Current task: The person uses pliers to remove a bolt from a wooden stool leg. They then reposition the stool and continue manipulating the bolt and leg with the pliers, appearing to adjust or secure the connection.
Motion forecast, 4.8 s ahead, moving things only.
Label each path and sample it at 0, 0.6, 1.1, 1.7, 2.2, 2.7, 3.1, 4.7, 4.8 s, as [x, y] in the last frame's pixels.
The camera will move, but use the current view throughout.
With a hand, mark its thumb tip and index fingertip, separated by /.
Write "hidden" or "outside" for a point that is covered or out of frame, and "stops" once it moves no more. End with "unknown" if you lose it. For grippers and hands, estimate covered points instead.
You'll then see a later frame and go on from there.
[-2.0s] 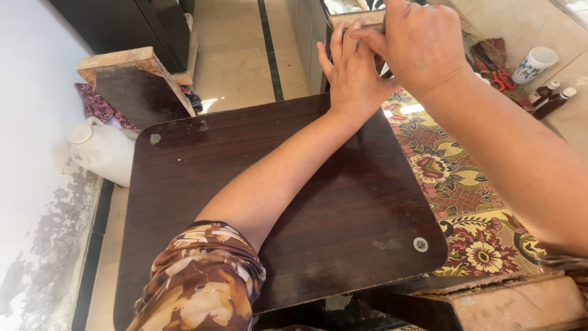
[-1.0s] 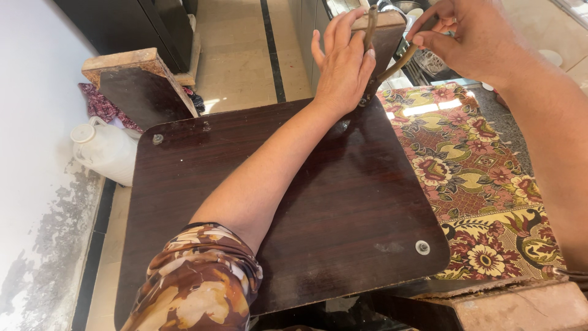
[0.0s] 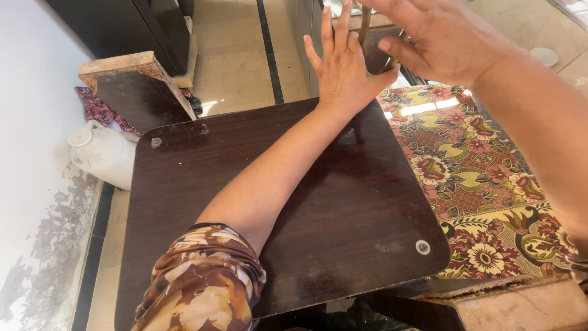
metal pliers with brownish handles: [376, 53] [379, 56] [377, 61] [377, 62] [378, 63] [382, 59] [384, 59] [374, 67] [378, 63]
left hand: [395, 71]/[359, 38] [398, 78]/[386, 35] [390, 75]/[391, 52] [397, 63]/[389, 47] [406, 67]/[388, 68] [404, 77]/[391, 62] [397, 78]/[373, 49] [386, 67]/[384, 59] [385, 66]/[389, 49]
right hand: [384, 45]/[368, 1] [398, 21]/[398, 4] [364, 20]/[368, 0] [386, 16]/[392, 9] [361, 22]/[391, 18] [367, 35]/[377, 3] [361, 15]/[372, 4] unknown

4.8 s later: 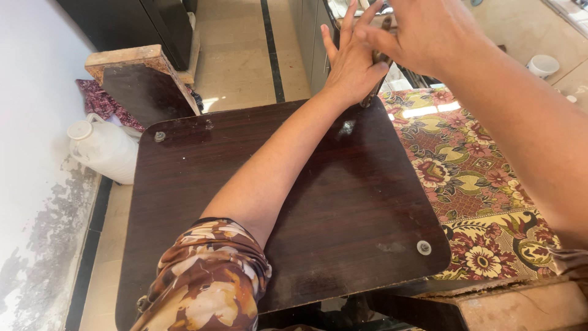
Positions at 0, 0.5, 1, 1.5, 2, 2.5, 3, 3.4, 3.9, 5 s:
metal pliers with brownish handles: [379, 63] [384, 62] [379, 58] [382, 53] [379, 52] [389, 52] [389, 63] [398, 68] [378, 57] [378, 47]
left hand: [386, 66]/[390, 49] [380, 64]/[377, 60] [378, 54]/[370, 38] [406, 76]/[370, 58] [394, 76]/[371, 52] [396, 75]/[376, 40] [376, 55]/[370, 50] [396, 61]/[386, 57] [372, 42]/[368, 40] [398, 71]/[371, 43]
right hand: [366, 34]/[385, 6] [379, 23]/outside [420, 33]/[401, 26] [415, 36]/[403, 5] [382, 40]/[363, 5] [407, 20]/[396, 4] [402, 18]/outside [423, 2]/outside [419, 6]/outside [380, 32]/outside

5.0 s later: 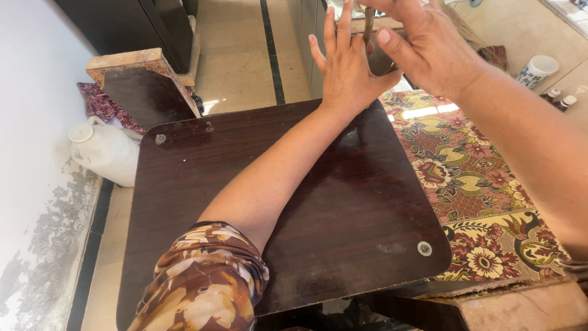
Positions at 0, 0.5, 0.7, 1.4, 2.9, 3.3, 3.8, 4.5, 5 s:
metal pliers with brownish handles: [377, 53] [377, 60] [384, 64] [378, 66] [383, 63] [381, 65] [376, 65] [381, 68] [382, 65]
left hand: [396, 76]/[369, 49] [400, 80]/[376, 31] [397, 82]/[374, 59] [368, 56]/[366, 48] [395, 73]/[363, 41] [395, 76]/[368, 51] [389, 81]/[374, 37] [384, 90]/[382, 59] [382, 81]/[386, 56]
right hand: [378, 39]/outside [371, 36]/[361, 14] [384, 22]/[374, 16] [417, 28]/[411, 13] [412, 61]/[360, 22] [385, 41]/[368, 19] [401, 48]/[391, 29] [377, 58]/[391, 37] [378, 42]/[395, 34]

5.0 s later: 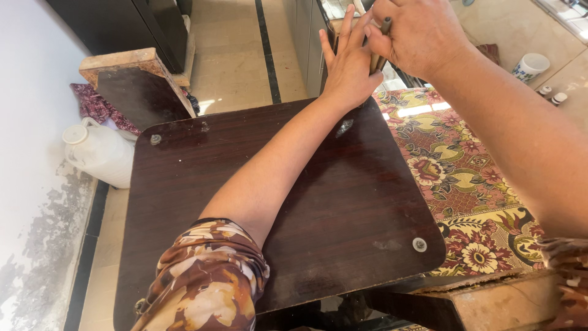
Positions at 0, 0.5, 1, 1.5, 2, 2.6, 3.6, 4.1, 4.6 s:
left hand: [378, 76]/[381, 51] [377, 74]/[370, 67] [380, 72]/[369, 75] [381, 53]/[381, 42] [382, 55]/[380, 58] [394, 73]/[378, 61] [388, 60]/[379, 22] [398, 66]/[365, 35] [392, 73]/[365, 66]
right hand: [372, 37]/[389, 28] [367, 52]/[392, 28] [362, 45]/[384, 22] [397, 18]/[394, 15] [401, 17]/[400, 14] [396, 19]/[395, 17] [366, 41]/[372, 17] [364, 23]/[373, 10] [357, 39]/[350, 11]

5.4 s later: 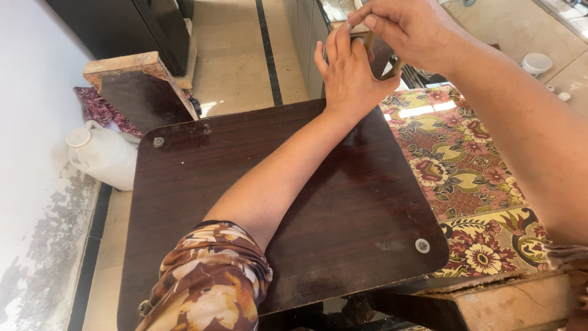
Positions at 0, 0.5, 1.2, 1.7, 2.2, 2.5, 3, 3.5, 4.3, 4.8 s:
metal pliers with brownish handles: [382, 59] [380, 64] [387, 61] [389, 66] [371, 92] [364, 148] [360, 228] [330, 242] [329, 219] [340, 205]
left hand: [395, 78]/[367, 55] [391, 84]/[365, 50] [390, 78]/[376, 56] [383, 81]/[383, 55] [353, 97]/[365, 71] [355, 147]/[357, 107] [354, 202]/[364, 179] [320, 211]/[318, 167] [299, 227]/[303, 188] [273, 297]/[272, 247]
right hand: [366, 17]/[354, 18] [378, 21]/[359, 18] [385, 30]/[374, 16] [398, 73]/[393, 42] [362, 121]/[361, 86] [352, 179]/[350, 141] [349, 239]/[371, 207] [331, 251]/[359, 216] [322, 231]/[350, 201] [334, 212]/[353, 205]

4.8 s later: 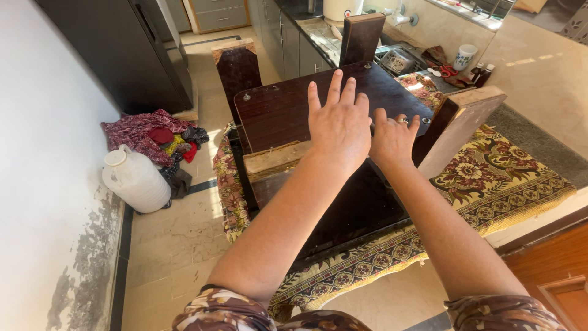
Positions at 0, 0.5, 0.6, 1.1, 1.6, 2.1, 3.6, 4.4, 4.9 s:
metal pliers with brownish handles: [371, 123] [358, 117] [357, 116] [354, 96] [292, 74] [255, 67] [251, 64] [277, 76] [311, 90]
left hand: [366, 121]/[359, 100] [306, 95]/[304, 74] [302, 99]/[301, 79] [273, 93]/[285, 79] [289, 80]/[290, 53] [255, 58]/[254, 45] [272, 76]/[251, 56] [278, 93]/[282, 65] [312, 91]/[311, 82]
right hand: [368, 129]/[380, 120] [362, 138]/[383, 115] [362, 139]/[383, 115] [360, 110]/[366, 88] [298, 64]/[282, 48] [268, 53]/[252, 14] [252, 57]/[234, 18] [279, 57]/[270, 35] [307, 47]/[311, 28]

